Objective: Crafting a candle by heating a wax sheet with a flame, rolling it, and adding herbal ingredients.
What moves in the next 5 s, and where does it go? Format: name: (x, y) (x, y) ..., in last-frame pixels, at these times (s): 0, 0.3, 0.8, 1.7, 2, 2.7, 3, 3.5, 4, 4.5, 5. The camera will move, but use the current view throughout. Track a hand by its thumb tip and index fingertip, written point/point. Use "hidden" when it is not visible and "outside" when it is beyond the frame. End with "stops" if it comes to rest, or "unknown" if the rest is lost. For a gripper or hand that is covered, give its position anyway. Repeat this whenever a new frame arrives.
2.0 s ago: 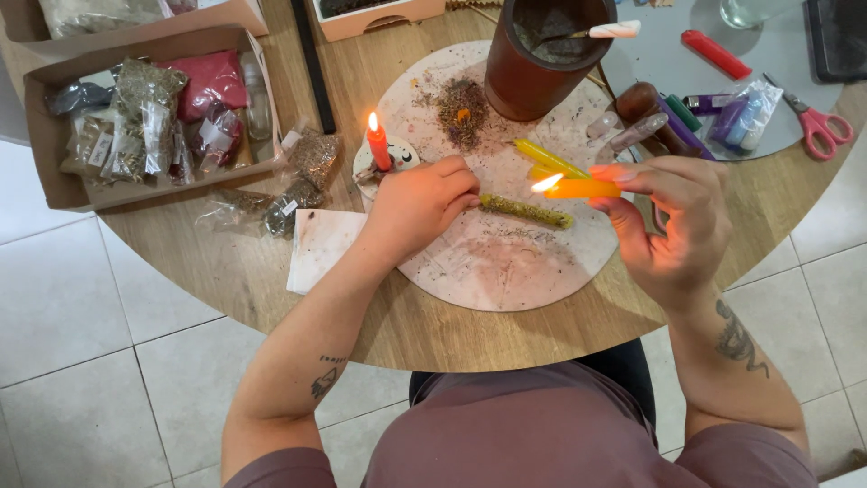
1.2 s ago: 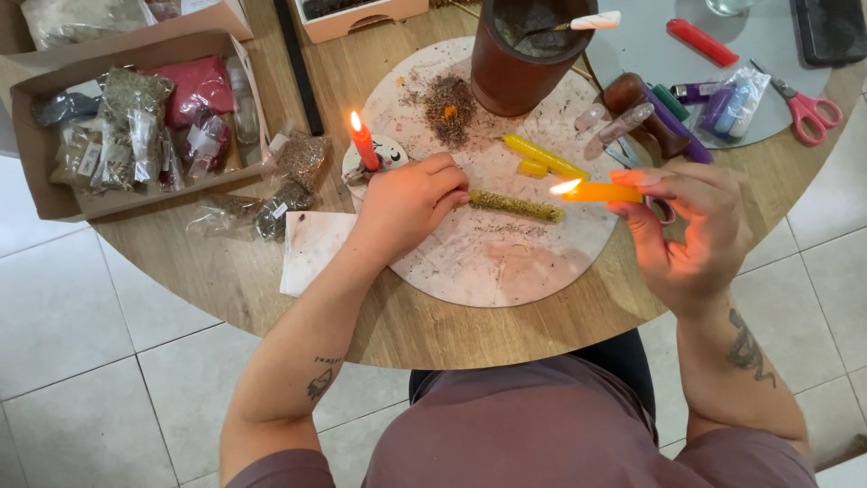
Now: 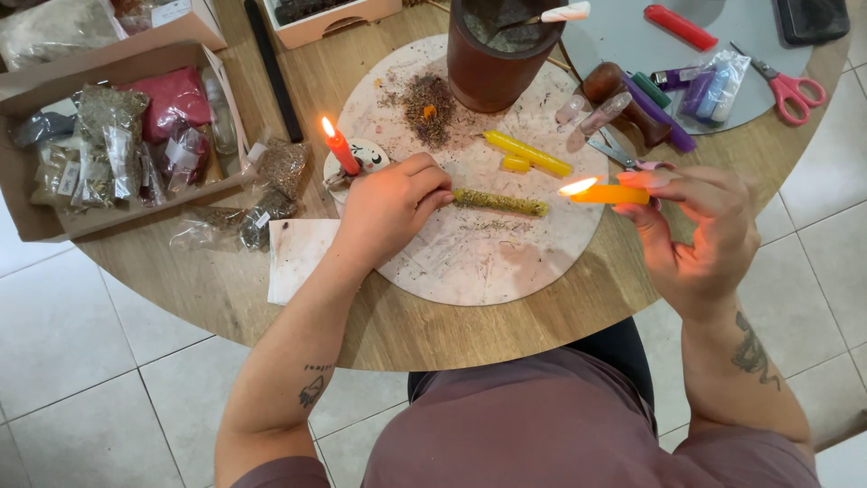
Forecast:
short yellow candle: (612, 194) (614, 193) (615, 193) (621, 193) (613, 178) (575, 123) (573, 122) (522, 150) (470, 139) (457, 140) (444, 129)
small light-pink scissors: (627, 161) (627, 161) (627, 161) (627, 161) (627, 161) (627, 161) (627, 161) (627, 161) (669, 195) (629, 188) (526, 149)
left hand: (449, 192)/(441, 192) (449, 192)/(441, 191) (448, 192)/(442, 190) (449, 191)/(441, 191) (451, 196)/(443, 191) (448, 195)/(443, 188) (465, 194)/(458, 178) (532, 162)/(528, 146) (475, 156)/(477, 144) (467, 153)/(466, 137) (449, 138)/(442, 110)
right hand: (626, 190)/(662, 187) (626, 189)/(661, 183) (627, 189)/(664, 185) (635, 189)/(669, 183) (627, 191)/(680, 158) (593, 129)/(630, 114) (571, 139)/(615, 122) (574, 179)/(603, 156) (684, 209)/(689, 182) (618, 216)/(653, 134) (528, 169)/(529, 121)

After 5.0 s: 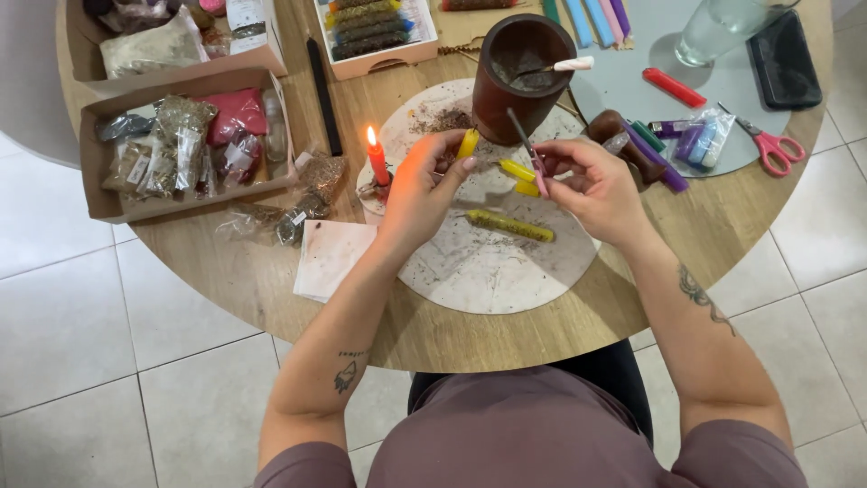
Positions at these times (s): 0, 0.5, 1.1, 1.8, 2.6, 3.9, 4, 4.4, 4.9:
short yellow candle: (467, 145) (466, 150) (462, 145) (464, 157) hidden (460, 193) stops
small light-pink scissors: (535, 161) (512, 159) (509, 159) (585, 177) (600, 190) stops
left hand: (471, 154)/(466, 132) (467, 157)/(471, 129) (464, 157)/(464, 131) (472, 167)/(466, 129) (465, 195)/(463, 185) (500, 292)/(502, 219) (513, 294)/(507, 220) (523, 301)/(501, 226) (527, 301)/(499, 224)
right hand: (536, 186)/(539, 146) (514, 181)/(515, 143) (512, 184)/(509, 150) (606, 189)/(609, 184) (570, 225)/(570, 213) (535, 258)/(541, 222) (526, 262)/(534, 222) (517, 271)/(524, 228) (518, 268)/(525, 226)

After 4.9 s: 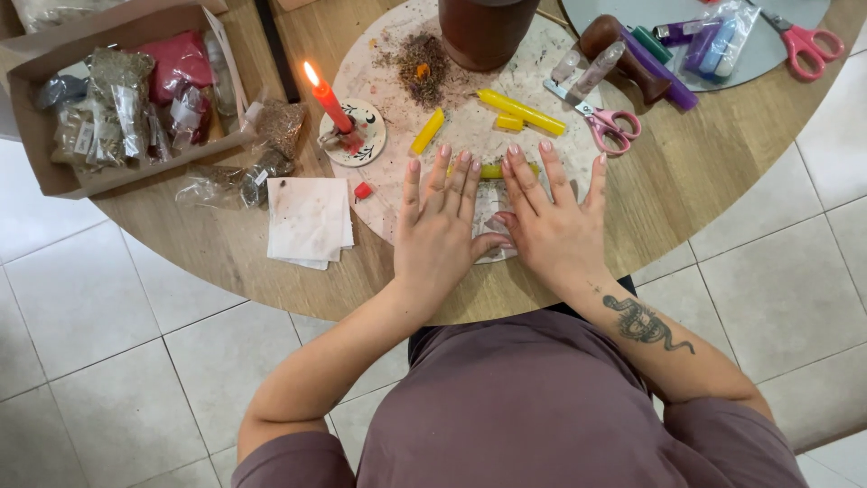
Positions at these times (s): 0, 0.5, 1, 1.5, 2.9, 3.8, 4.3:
herb-coated yellow candle: (492, 171) (492, 168) (489, 166) (488, 153) (491, 177) (489, 184) (475, 180)
left hand: (511, 246)/(476, 163) (507, 240)/(467, 150) (513, 241)/(475, 163) (517, 210)/(472, 142) (489, 224)/(470, 159) (505, 235)/(480, 170) (425, 184)/(442, 150)
right hand: (499, 211)/(504, 163) (505, 206)/(518, 152) (493, 216)/(507, 165) (494, 207)/(505, 144) (530, 178)/(517, 161) (503, 213)/(504, 171) (527, 188)/(503, 165)

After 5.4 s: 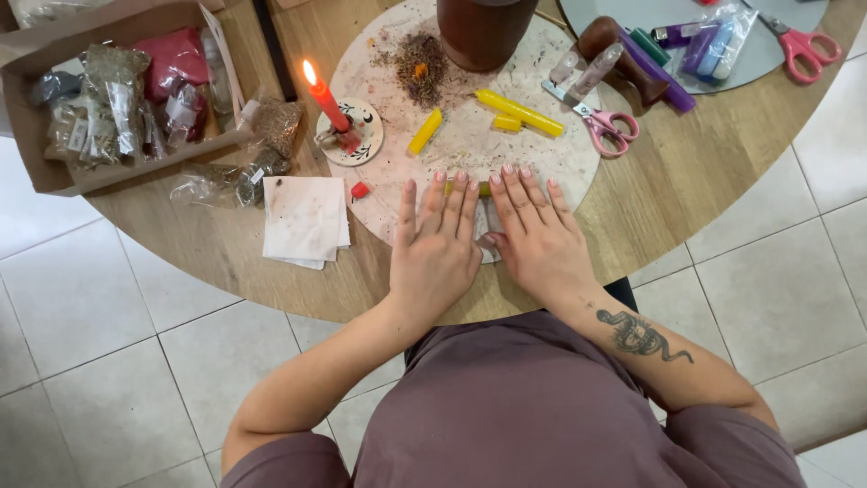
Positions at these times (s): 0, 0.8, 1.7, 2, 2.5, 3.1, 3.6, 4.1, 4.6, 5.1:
herb-coated yellow candle: (484, 188) (484, 187) (485, 186) (485, 190) (489, 182) (510, 187) (509, 124) (490, 134) (487, 139) (483, 148)
left hand: (471, 234)/(475, 178) (478, 236)/(474, 182) (485, 234)/(475, 184) (487, 236)/(474, 187) (431, 214)/(436, 140) (410, 173)/(409, 117) (537, 178)/(519, 122) (513, 158)/(506, 131) (508, 155)/(502, 131) (500, 145)/(501, 124)
right hand: (486, 229)/(493, 177) (485, 234)/(491, 181) (486, 233)/(491, 181) (488, 238)/(492, 185) (534, 197)/(526, 164) (559, 196)/(554, 179) (546, 171)/(534, 152) (510, 179)/(507, 160) (497, 182)/(497, 160) (498, 188)/(493, 170)

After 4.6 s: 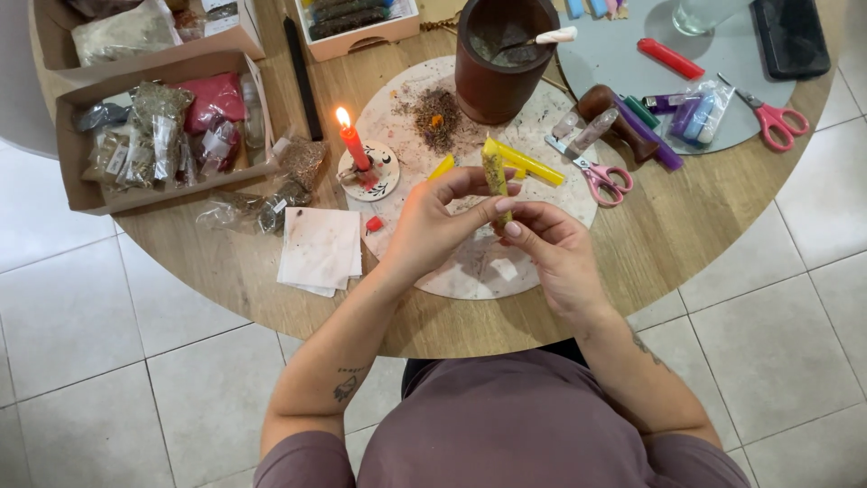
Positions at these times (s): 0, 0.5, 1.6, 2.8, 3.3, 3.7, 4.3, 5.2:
herb-coated yellow candle: (497, 186) (493, 193) (498, 201) (490, 210) stops
left hand: (517, 200)/(512, 180) (510, 192)/(511, 173) (461, 199)/(469, 186) (473, 258)/(477, 203) (478, 254)/(475, 199) (479, 262)/(476, 207) (482, 245)/(475, 192) (495, 246)/(478, 198)
right hand: (504, 225)/(505, 205) (505, 230)/(500, 214) (531, 199)/(525, 188) (498, 246)/(503, 203) (496, 241)/(501, 199) (496, 248)/(502, 207) (495, 235)/(500, 192) (498, 242)/(500, 198)

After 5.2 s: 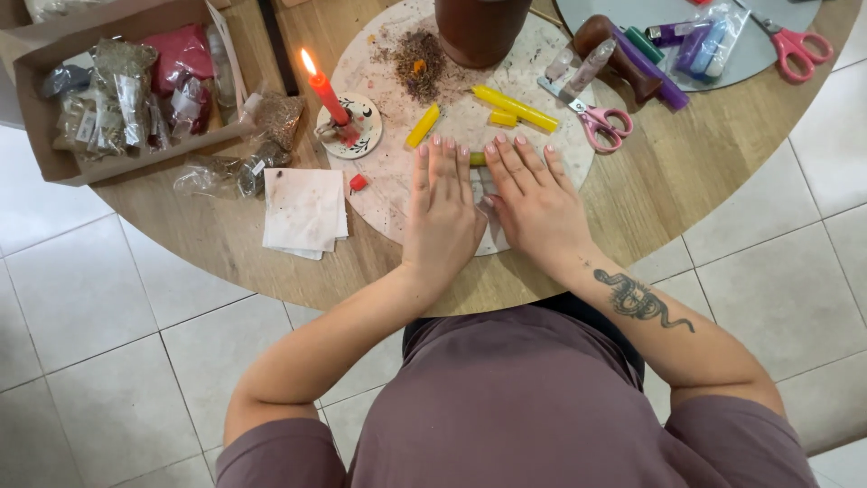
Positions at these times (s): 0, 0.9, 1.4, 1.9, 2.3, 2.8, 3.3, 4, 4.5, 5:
herb-coated yellow candle: (477, 159) (497, 157) (490, 158) (492, 167) (489, 169) (488, 171) (486, 160) (487, 147) (483, 140) (481, 134)
left hand: (484, 201)/(464, 151) (470, 138)/(483, 106) (502, 150)/(501, 122) (498, 152)/(508, 127) (484, 139)/(505, 125) (478, 140)/(507, 119) (479, 146)/(501, 122) (489, 158)/(508, 133) (488, 159)/(503, 140) (499, 171)/(507, 138)
right hand: (488, 198)/(488, 150) (516, 180)/(504, 150) (507, 187)/(499, 157) (504, 198)/(492, 168) (501, 202)/(491, 170) (500, 206)/(493, 171) (494, 202)/(492, 163) (493, 195)/(492, 170) stops

